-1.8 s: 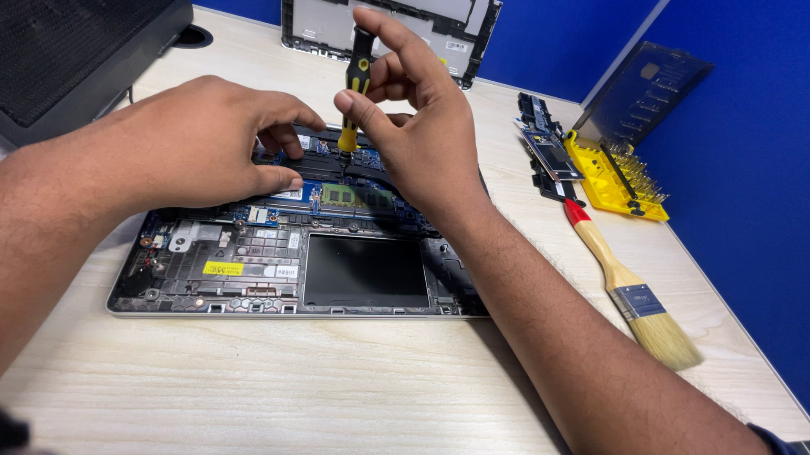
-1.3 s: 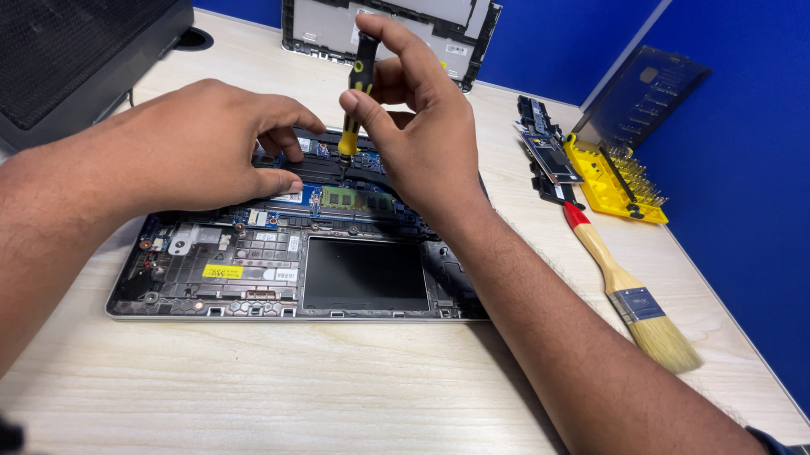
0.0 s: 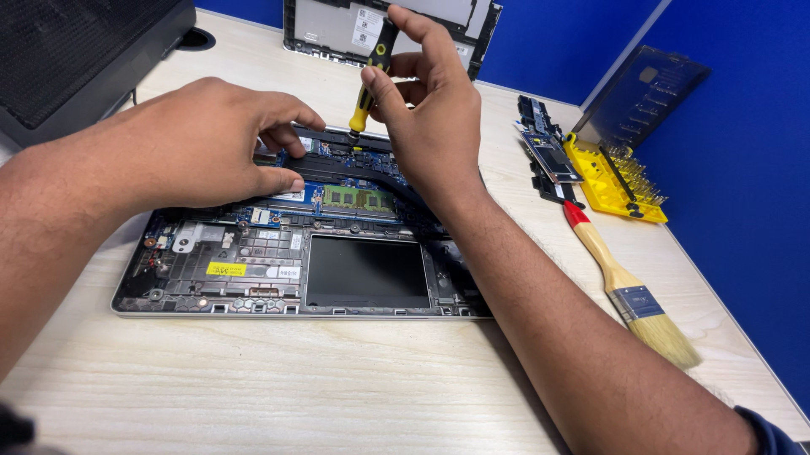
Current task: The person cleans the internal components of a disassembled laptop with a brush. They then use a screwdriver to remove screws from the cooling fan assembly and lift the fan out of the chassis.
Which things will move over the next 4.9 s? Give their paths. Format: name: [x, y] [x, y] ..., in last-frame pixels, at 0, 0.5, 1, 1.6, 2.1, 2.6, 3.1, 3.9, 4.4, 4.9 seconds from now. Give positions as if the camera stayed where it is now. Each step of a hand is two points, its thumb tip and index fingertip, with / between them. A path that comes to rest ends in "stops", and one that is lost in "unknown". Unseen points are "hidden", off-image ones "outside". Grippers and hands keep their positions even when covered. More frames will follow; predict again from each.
right hand: [368, 74]/[397, 12] [365, 76]/[392, 13] [365, 77]/[394, 14] [347, 82]/[373, 15] [348, 78]/[381, 30] [352, 69]/[382, 30] [363, 67]/[375, 16] [344, 82]/[374, 22] [359, 58]/[372, 1] [349, 80]/[376, 13]

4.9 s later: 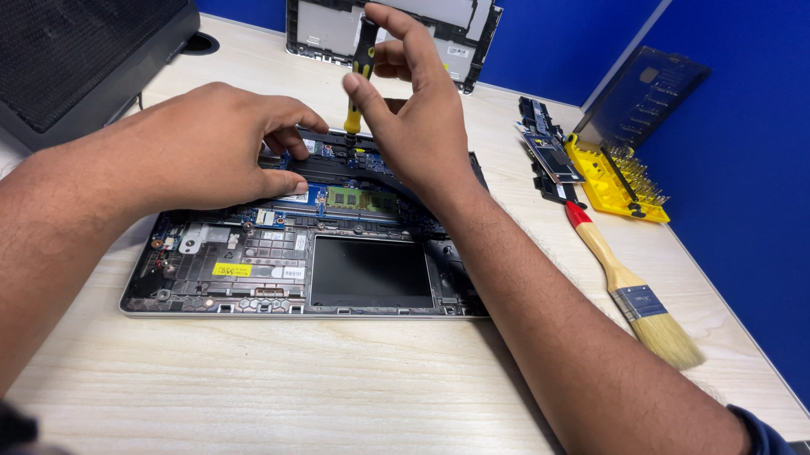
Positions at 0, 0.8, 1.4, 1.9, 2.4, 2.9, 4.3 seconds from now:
black and yellow screwdriver: [359, 82] [361, 87] [364, 84] [362, 86] [365, 89] [361, 86] [304, 71]
left hand: [296, 188]/[309, 129] [297, 191]/[314, 125] [295, 187]/[307, 130] [297, 191]/[314, 124] [299, 191]/[313, 128] [297, 191]/[311, 131] [236, 130]/[263, 96]
right hand: [349, 83]/[374, 18] [354, 77]/[378, 23] [370, 64]/[378, 15] [351, 78]/[375, 21] [354, 69]/[375, 22] [357, 71]/[373, 12] [301, 76]/[324, 1]

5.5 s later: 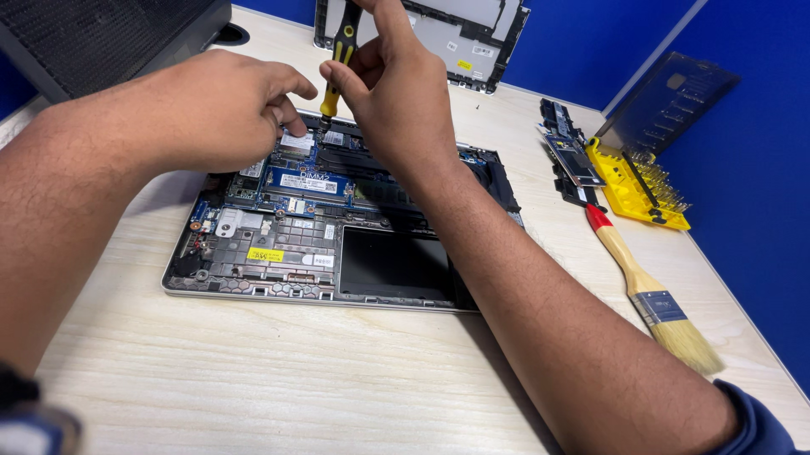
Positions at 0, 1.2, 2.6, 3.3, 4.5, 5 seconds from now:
left hand: [262, 108]/[294, 84] [265, 110]/[278, 96] [260, 113]/[284, 90] [265, 112]/[293, 85] [259, 117]/[290, 89] [255, 117]/[279, 88]
right hand: [327, 68]/outside [304, 68]/outside [314, 63]/[338, 3] [335, 55]/outside [332, 49]/outside [314, 55]/outside

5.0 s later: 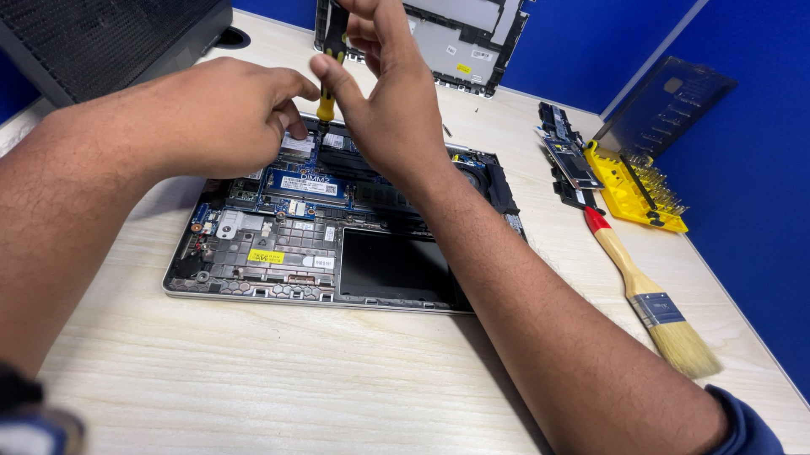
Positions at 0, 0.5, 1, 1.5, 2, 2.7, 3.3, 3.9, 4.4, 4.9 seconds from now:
black and yellow screwdriver: [332, 68] [333, 70] [335, 69] [335, 71] [333, 69] [335, 70] [354, 90] [341, 85] [338, 89] [334, 86]
left hand: [257, 120]/[281, 92] [264, 116]/[290, 89] [269, 117]/[297, 90] [264, 118]/[285, 95] [267, 117]/[293, 90] [271, 117]/[301, 91] [275, 119]/[308, 85] [290, 142]/[299, 83] [292, 147]/[299, 86] [297, 142]/[298, 90]
right hand: [316, 59]/outside [336, 55]/outside [334, 59]/outside [322, 64]/[347, 10] [334, 49]/[344, 6] [336, 54]/[345, 1] [344, 83]/[369, 8] [334, 76]/[356, 10] [331, 80]/[355, 12] [312, 85]/[338, 18]

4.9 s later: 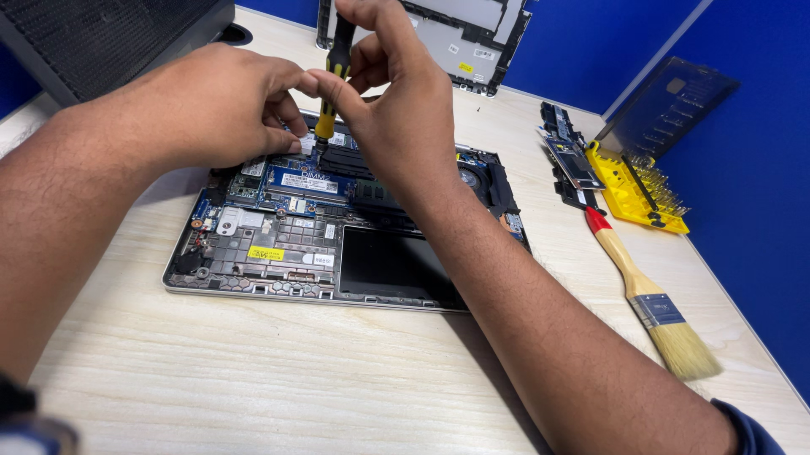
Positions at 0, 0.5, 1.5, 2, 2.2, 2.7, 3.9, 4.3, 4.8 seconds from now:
right hand: [312, 82]/[338, 15] [316, 77]/[337, 19] [324, 71]/[348, 20] [318, 60]/[329, 4] [317, 82]/[338, 19] [317, 57]/outside [327, 73]/[333, 7] [326, 73]/[331, 11] [332, 68]/[339, 9]

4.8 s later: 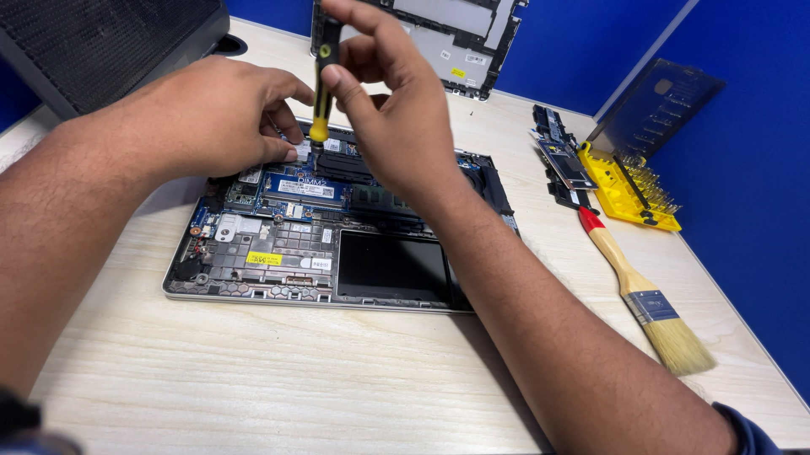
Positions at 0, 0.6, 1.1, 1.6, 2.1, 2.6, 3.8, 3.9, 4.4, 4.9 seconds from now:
black and yellow screwdriver: [324, 85] [437, 93] [543, 124] stops
left hand: [293, 151]/[296, 90] [296, 156]/[309, 97] [298, 160]/[307, 103] [302, 161]/[314, 103] [300, 158]/[313, 103] [300, 161]/[311, 102] [302, 160]/[317, 102] [300, 160]/[315, 103] [304, 158]/[317, 102] [308, 160]/[313, 105]
right hand: [324, 75]/[330, 18] [444, 78]/[459, 27] [551, 109]/[566, 68] [558, 109]/[578, 66] stops

